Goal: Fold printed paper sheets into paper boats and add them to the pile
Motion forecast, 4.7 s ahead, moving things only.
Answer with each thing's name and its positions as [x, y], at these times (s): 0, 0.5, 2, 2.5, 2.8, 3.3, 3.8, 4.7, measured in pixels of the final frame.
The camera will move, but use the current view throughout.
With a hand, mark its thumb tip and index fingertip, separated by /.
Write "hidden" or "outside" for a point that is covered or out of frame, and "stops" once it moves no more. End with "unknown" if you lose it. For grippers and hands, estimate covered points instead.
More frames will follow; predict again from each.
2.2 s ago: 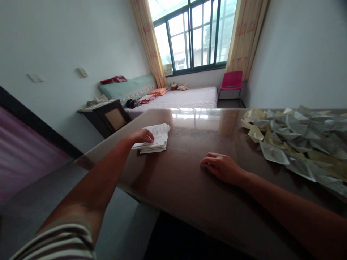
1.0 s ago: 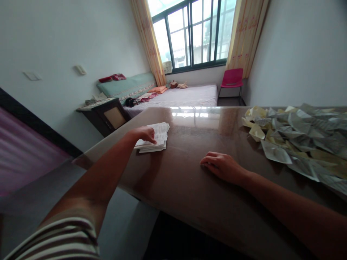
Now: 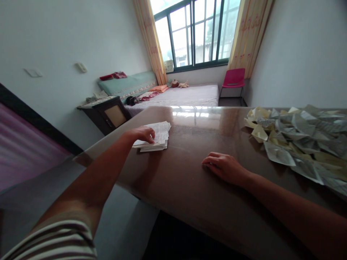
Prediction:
printed white paper sheet: [157, 132] [157, 132] [155, 134] [154, 135] [153, 138] [153, 135] [186, 137] [208, 138]
left hand: [153, 144]/[153, 139] [153, 137]/[151, 132] [146, 130]/[149, 130] [141, 131]/[147, 129] [144, 133]/[148, 131] [144, 133]/[149, 131] [142, 131]/[146, 129] [196, 139]/[195, 142]
right hand: [208, 165]/[203, 166] [207, 164]/[203, 164] [158, 138]/[158, 138] [155, 139]/[158, 138] [150, 147]/[151, 139] [152, 138]/[155, 138] [187, 145]/[189, 147] [216, 141]/[215, 142]

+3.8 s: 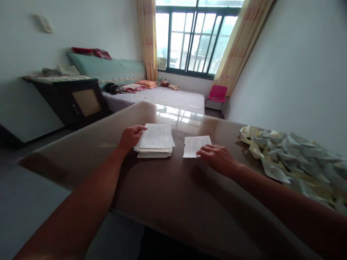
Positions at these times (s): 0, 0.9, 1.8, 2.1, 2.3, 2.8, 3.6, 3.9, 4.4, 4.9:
printed white paper sheet: [196, 146] [213, 149] [209, 153] stops
left hand: [142, 132]/[146, 130] [205, 149]/[202, 151] [205, 151]/[205, 151] [205, 150]/[205, 149] [208, 153]/[210, 148] [218, 172]/[217, 160] [174, 158]/[181, 145] [161, 148]/[171, 140] [163, 140]/[156, 140] unknown
right hand: [200, 156]/[201, 157] [226, 154]/[222, 154] [221, 153]/[218, 153] [221, 153]/[218, 153] [221, 154]/[219, 153] [222, 156]/[220, 154] [219, 162]/[218, 162] stops

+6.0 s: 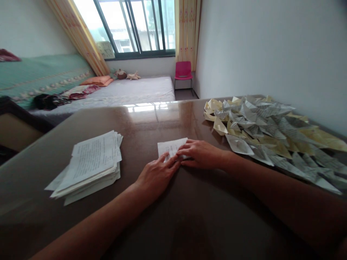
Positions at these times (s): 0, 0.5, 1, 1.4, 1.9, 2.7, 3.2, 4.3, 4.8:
printed white paper sheet: [172, 149] [175, 149] [183, 159] [183, 155] [180, 153] [181, 152] [180, 153] [181, 151] [177, 152]
left hand: [170, 169]/[183, 161] [167, 165]/[172, 160] [173, 171]/[182, 170] [164, 172]/[176, 171] [161, 170]/[173, 168] [180, 184]/[183, 161] [181, 188]/[183, 163] [176, 162]/[173, 156] [172, 163]/[175, 163]
right hand: [184, 161]/[181, 158] [190, 153]/[192, 155] [195, 169]/[188, 168] [188, 154]/[191, 155] [185, 148]/[190, 148] [186, 147]/[189, 146] [186, 165]/[180, 160] [192, 157]/[191, 156] [185, 157]/[176, 135]

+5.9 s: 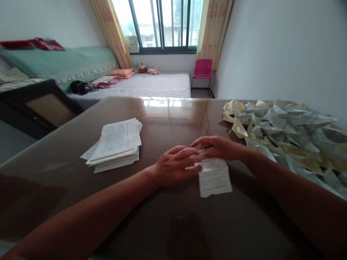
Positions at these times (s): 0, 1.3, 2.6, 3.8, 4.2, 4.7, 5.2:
printed white paper sheet: [210, 170] [191, 144] [190, 144] [191, 143] [191, 143] [199, 156] [199, 155]
left hand: [195, 168]/[201, 168] [182, 156]/[191, 156] [186, 158]/[194, 155] [182, 153]/[187, 146] [176, 150]/[186, 147] [193, 169]/[198, 168] [196, 161]/[190, 165]
right hand: [201, 157]/[193, 147] [203, 156]/[201, 157] [199, 148]/[206, 152] [203, 150]/[200, 148] [203, 147]/[200, 145] [203, 153]/[199, 153] [207, 160]/[204, 162]

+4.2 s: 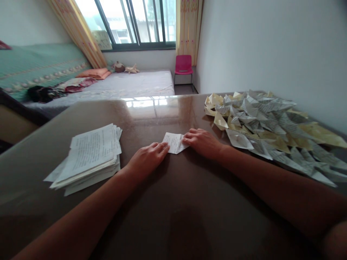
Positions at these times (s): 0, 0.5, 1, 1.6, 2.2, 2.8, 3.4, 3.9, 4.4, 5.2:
printed white paper sheet: [175, 143] [183, 156] [184, 155] [183, 154] [182, 154] [182, 154] [181, 158] [184, 160] [192, 161] [186, 159]
left hand: [160, 154]/[170, 148] [178, 171]/[184, 169] [181, 161]/[176, 166] [181, 160]/[174, 162] [181, 157]/[174, 159] [177, 172]/[186, 165] [181, 179]/[193, 165] [189, 179]/[191, 171] [185, 174]/[188, 159] [196, 172]/[187, 163]
right hand: [187, 145]/[184, 144] [188, 152]/[184, 152] [192, 158]/[190, 161] [188, 163]/[190, 160] [186, 161]/[189, 160] [186, 158]/[186, 157] [185, 152]/[184, 147] [186, 154]/[179, 147] [196, 160]/[200, 157] [186, 150]/[176, 147]

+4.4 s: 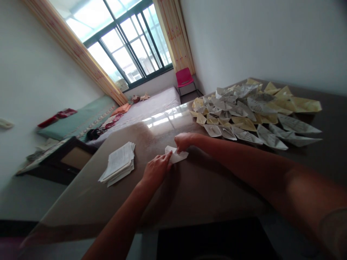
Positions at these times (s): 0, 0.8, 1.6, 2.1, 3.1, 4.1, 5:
printed white paper sheet: [175, 155] [172, 155] [170, 146] [165, 146] [164, 146] stops
left hand: [170, 164]/[172, 154] [178, 162]/[174, 157] [165, 152]/[169, 149] [165, 154]/[166, 149] [166, 153]/[165, 147] [162, 150]/[163, 145] [160, 151]/[162, 151]
right hand: [178, 153]/[183, 151] [171, 148]/[166, 147] [175, 147]/[172, 145] [172, 149]/[169, 149] [171, 149]/[168, 146] [166, 149]/[164, 143] [166, 151]/[165, 144]

